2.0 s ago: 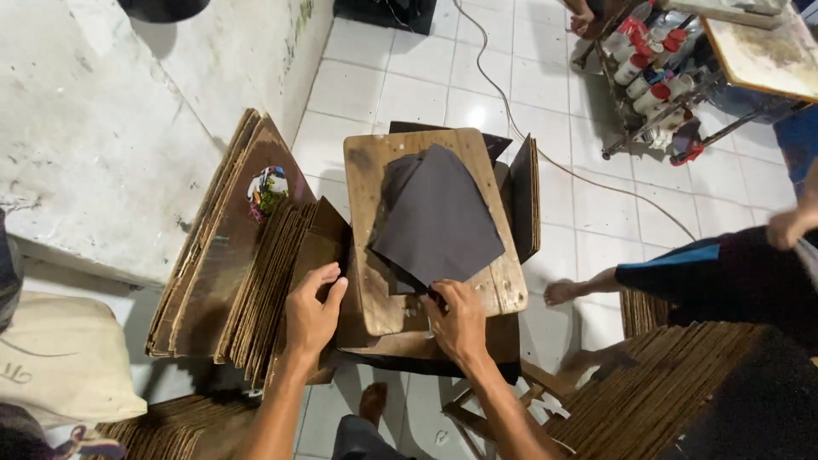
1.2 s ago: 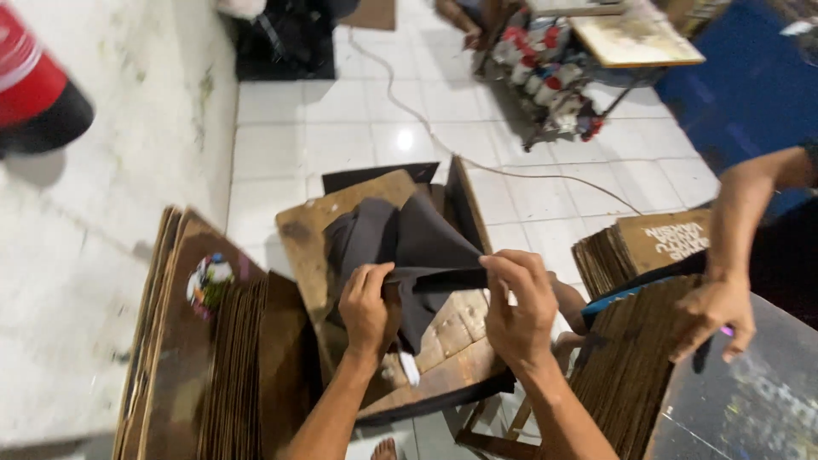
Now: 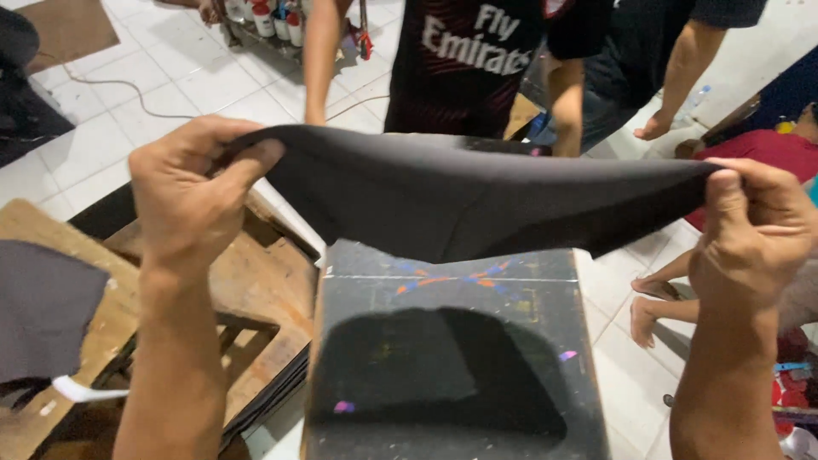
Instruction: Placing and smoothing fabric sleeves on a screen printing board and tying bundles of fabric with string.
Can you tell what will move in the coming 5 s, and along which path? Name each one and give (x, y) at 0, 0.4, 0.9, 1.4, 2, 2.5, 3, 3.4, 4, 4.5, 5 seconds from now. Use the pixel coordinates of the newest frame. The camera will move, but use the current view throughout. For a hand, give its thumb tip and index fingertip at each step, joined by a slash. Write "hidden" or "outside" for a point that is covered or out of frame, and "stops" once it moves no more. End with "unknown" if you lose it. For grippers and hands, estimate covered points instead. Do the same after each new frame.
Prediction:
dark gray fabric sleeve: (460, 198) (468, 196) (463, 134) (451, 177) (457, 198) (455, 210) (456, 213) (452, 217) (452, 218) (452, 215) (453, 211)
left hand: (276, 143)/(267, 131) (353, 130)/(354, 133) (355, 141)/(356, 148) (362, 221)/(360, 211) (355, 258)/(355, 250) (352, 273)/(353, 266) (353, 276)/(353, 268) (353, 194)/(344, 177) (348, 201)/(340, 199) (342, 197)/(335, 203) (488, 329)/(482, 270)
right hand: (724, 167)/(722, 165) (596, 138)/(595, 135) (574, 166)/(574, 167) (543, 224)/(547, 210) (548, 261)/(552, 246) (550, 278)/(552, 263) (550, 282)/(553, 268) (549, 209)/(558, 187) (557, 214)/(563, 207) (562, 208)/(569, 209) (505, 307)/(498, 265)

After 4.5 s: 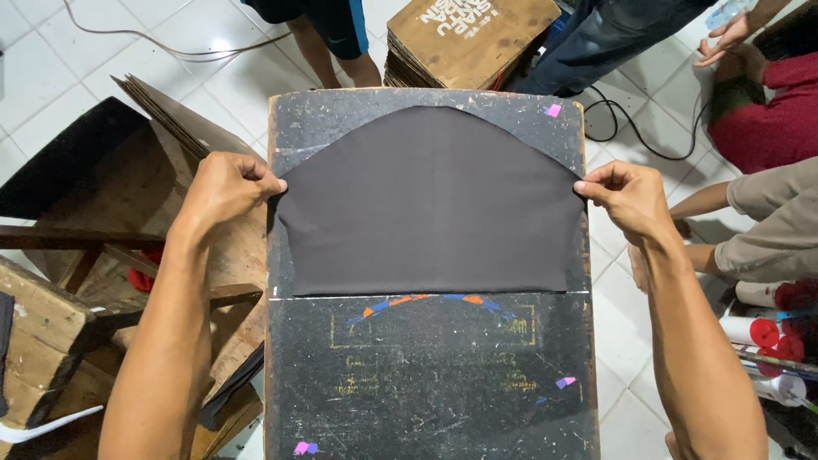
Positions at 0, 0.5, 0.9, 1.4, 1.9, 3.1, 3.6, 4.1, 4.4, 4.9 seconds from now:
left hand: (284, 185)/(274, 196) (468, 360)/(466, 282) (382, 319)/(389, 290) (299, 294)/(305, 291) (298, 296)/(303, 293) (481, 243)/(445, 189) (382, 217)/(322, 181) (395, 270)/(332, 230) (387, 327)/(328, 288) (103, 428)/(77, 412)
right hand: (576, 185)/(585, 188) (492, 324)/(486, 274) (474, 309)/(470, 279) (372, 294)/(369, 291) (370, 293)/(369, 295) (499, 255)/(501, 203) (413, 235)/(413, 177) (507, 296)/(525, 246) (406, 273)/(419, 213) (299, 355)/(286, 290)

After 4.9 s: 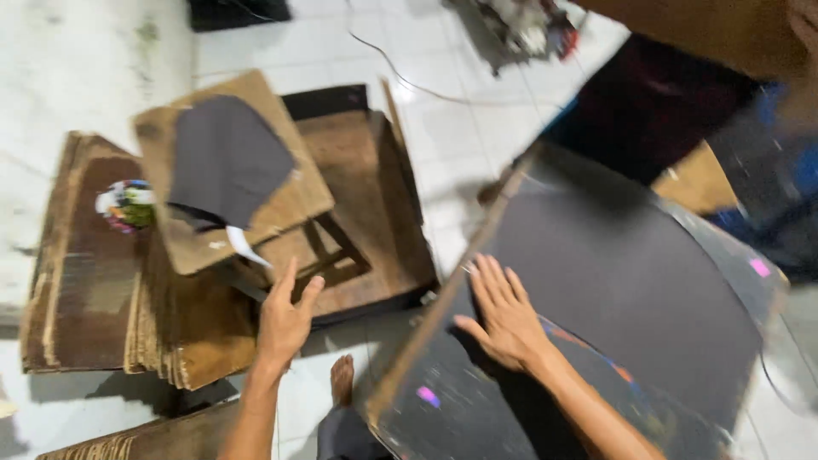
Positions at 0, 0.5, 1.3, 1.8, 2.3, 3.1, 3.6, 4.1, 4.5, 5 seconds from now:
dark gray fabric sleeve: (227, 162) (227, 162) (210, 134) (269, 124) (471, 183) (631, 360) (570, 345) (577, 346) (635, 384) (753, 397)
left hand: (320, 279)/(298, 259) (187, 219)/(173, 199) (199, 175)/(195, 149) (155, 114)/(172, 89) (274, 83)/(275, 78) (589, 253)/(585, 232) unknown
right hand: (453, 322)/(470, 270) (256, 249)/(249, 237) (207, 121)/(182, 123) (353, 48)/(326, 13) (776, 251)/outside (804, 402)/(813, 395) (683, 410)/(686, 406) (686, 413)/(688, 408) (774, 451)/(789, 445) outside

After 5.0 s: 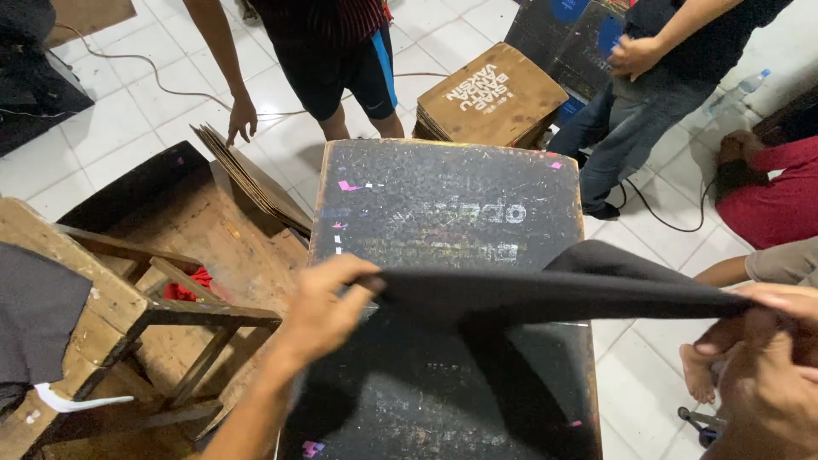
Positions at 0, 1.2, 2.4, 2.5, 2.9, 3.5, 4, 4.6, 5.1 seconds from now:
dark gray fabric sleeve: (550, 294) (459, 188) (453, 206) (453, 206) (451, 205) (449, 205) (451, 204) stops
left hand: (379, 285)/(383, 279) (354, 208)/(343, 191) (371, 168)/(362, 161) (370, 169)/(361, 155) (349, 176)/(336, 176) (320, 203)/(311, 204) (338, 259)/(341, 253) (344, 250)/(342, 252) (342, 250)/(352, 240)
right hand: (759, 307)/(753, 297) (556, 226)/(572, 210) (554, 197)/(561, 186) (556, 197)/(563, 186) (564, 195)/(571, 188) (582, 242)/(589, 234) (564, 278)/(557, 275) (571, 265)/(569, 266) (557, 274)/(561, 259)

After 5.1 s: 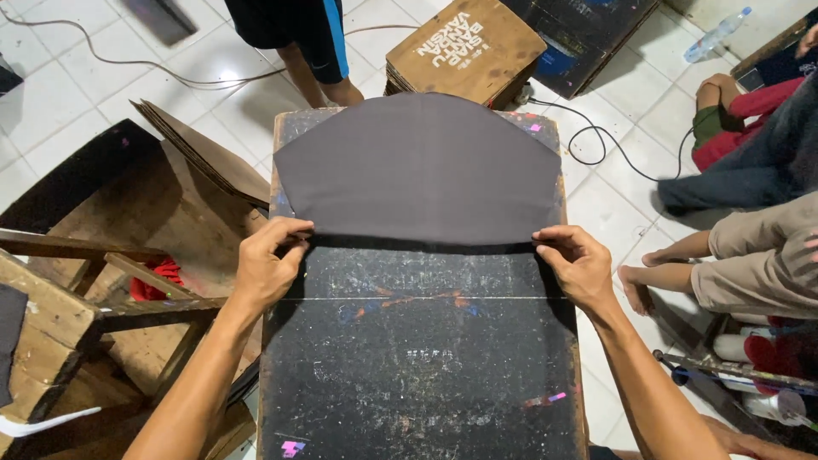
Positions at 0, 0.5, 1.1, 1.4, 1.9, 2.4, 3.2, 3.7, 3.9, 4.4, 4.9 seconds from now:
dark gray fabric sleeve: (421, 172) (421, 185) (420, 208) (420, 213) (419, 215) (418, 214) (422, 216) (422, 216) (422, 216) (415, 219) (417, 220)
left hand: (307, 238)/(316, 227) (295, 255)/(308, 261) (290, 287)/(309, 292) (288, 295)/(308, 299) (433, 337)/(420, 287) (296, 303)/(302, 285) (357, 314)/(330, 282) (362, 264)/(317, 224) (358, 254)/(312, 213) (450, 273)/(441, 223) (497, 296)/(500, 287)
right hand: (539, 247)/(543, 230) (541, 265)/(540, 257) (545, 289)/(544, 286) (546, 291)/(545, 291) (452, 322)/(445, 286) (448, 315)/(443, 289) (371, 327)/(361, 293) (498, 296)/(501, 259) (599, 265)/(627, 231) (542, 304)/(540, 286) (555, 292)/(547, 292)

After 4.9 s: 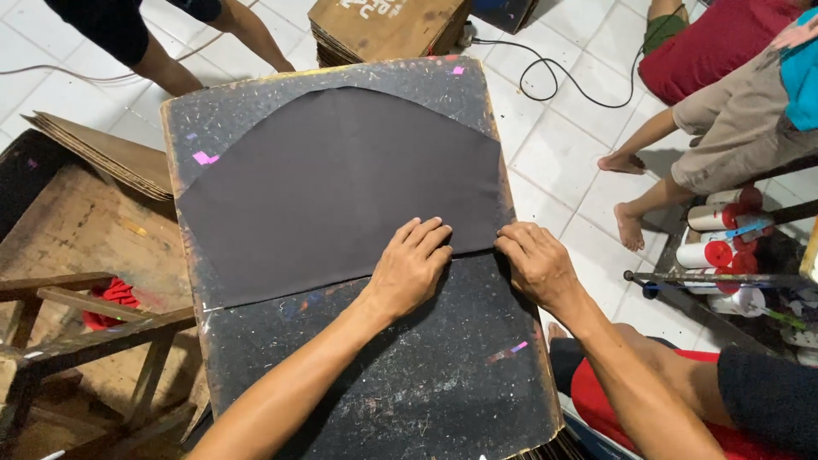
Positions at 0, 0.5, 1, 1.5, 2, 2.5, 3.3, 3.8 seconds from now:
left hand: (448, 258)/(449, 249) (452, 253)/(446, 235) (326, 213)/(278, 174) (342, 223)/(298, 180) (359, 191)/(339, 144) (290, 185)/(242, 145) (301, 275)/(240, 238) outside
right hand: (504, 244)/(497, 245) (486, 252)/(483, 235) (463, 209)/(468, 159) (337, 293)/(325, 235) (353, 188)/(342, 144) (416, 156)/(425, 111) (454, 250)/(465, 204) outside

